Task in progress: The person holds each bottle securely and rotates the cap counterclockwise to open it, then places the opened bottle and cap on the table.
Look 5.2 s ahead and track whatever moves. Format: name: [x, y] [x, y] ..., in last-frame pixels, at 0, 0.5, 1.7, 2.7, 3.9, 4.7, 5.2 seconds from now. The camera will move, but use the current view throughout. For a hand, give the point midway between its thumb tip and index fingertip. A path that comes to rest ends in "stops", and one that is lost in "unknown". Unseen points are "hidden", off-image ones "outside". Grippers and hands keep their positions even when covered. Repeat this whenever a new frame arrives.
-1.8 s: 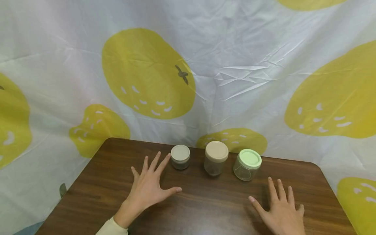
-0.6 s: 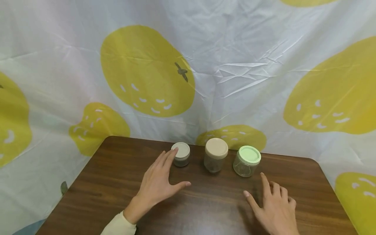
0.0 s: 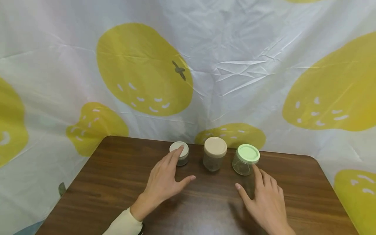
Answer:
beige jar lid: [215, 146] [215, 146] [215, 146] [215, 146] [215, 147] [218, 157] [217, 170]
tall clear jar: [213, 161] [213, 161] [213, 161] [213, 161] [213, 161] [211, 169] [207, 178]
left hand: [191, 159] [193, 157] [203, 150] [209, 151] [214, 151] [213, 158] [210, 168]
right hand: [244, 170] [240, 166] [225, 152] [219, 146] [217, 145] [218, 154] [217, 165]

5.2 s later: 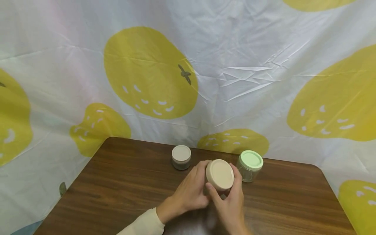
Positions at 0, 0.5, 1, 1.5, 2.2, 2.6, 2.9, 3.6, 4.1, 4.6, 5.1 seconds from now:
beige jar lid: [220, 175] [219, 183] [219, 173] [219, 170] [220, 171] [221, 177] [221, 177] [220, 174] stops
tall clear jar: [210, 183] [205, 187] [207, 178] [208, 175] [208, 175] [208, 178] [209, 178] [208, 175] stops

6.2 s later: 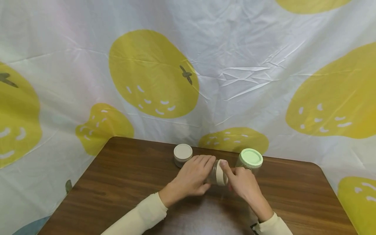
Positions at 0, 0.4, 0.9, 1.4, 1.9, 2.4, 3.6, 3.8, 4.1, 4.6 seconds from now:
beige jar lid: [222, 172] [221, 171] [220, 170] [220, 170] [222, 171] [224, 169] [225, 178] [223, 181] [219, 183] [215, 182]
tall clear jar: [210, 172] [210, 171] [208, 171] [208, 171] [209, 171] [209, 168] [211, 154] stops
left hand: [213, 167] [212, 166] [211, 166] [211, 166] [212, 166] [212, 164] [214, 150] [213, 148] [214, 147] [216, 144]
right hand: [225, 171] [222, 169] [220, 165] [222, 161] [221, 169] [222, 165] [223, 174] [222, 177] [219, 180] [215, 178]

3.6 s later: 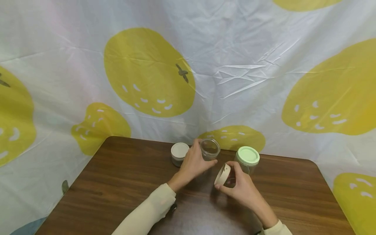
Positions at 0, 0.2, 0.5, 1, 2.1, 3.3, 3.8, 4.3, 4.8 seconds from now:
beige jar lid: [222, 176] [220, 178] [216, 181] [212, 180] [210, 177] stops
left hand: [211, 149] [210, 146] [212, 145] [213, 142] [215, 143] [216, 147] [217, 144] [227, 146] [242, 157]
right hand: [221, 172] [219, 175] [216, 178] [213, 176] [213, 175] [212, 178] [221, 167] [239, 155] [262, 149]

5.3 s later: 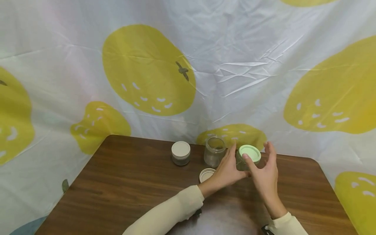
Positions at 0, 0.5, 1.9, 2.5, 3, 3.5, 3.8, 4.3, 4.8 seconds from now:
light green jar lid: [250, 154] [250, 154] [257, 153] [238, 168] [220, 179] [220, 181] [220, 182] [223, 186] [225, 187]
wide clear jar: [245, 166] [245, 166] [249, 163] [224, 173] [206, 181] [207, 182] [207, 183] [210, 186] [212, 187]
left hand: [242, 154] [242, 158] [247, 151] [232, 164] [216, 175] [214, 176] [215, 178] [218, 183] [220, 183]
right hand: [255, 146] [250, 150] [255, 152] [237, 166] [228, 175] [218, 173] [217, 175] [220, 180] [221, 180]

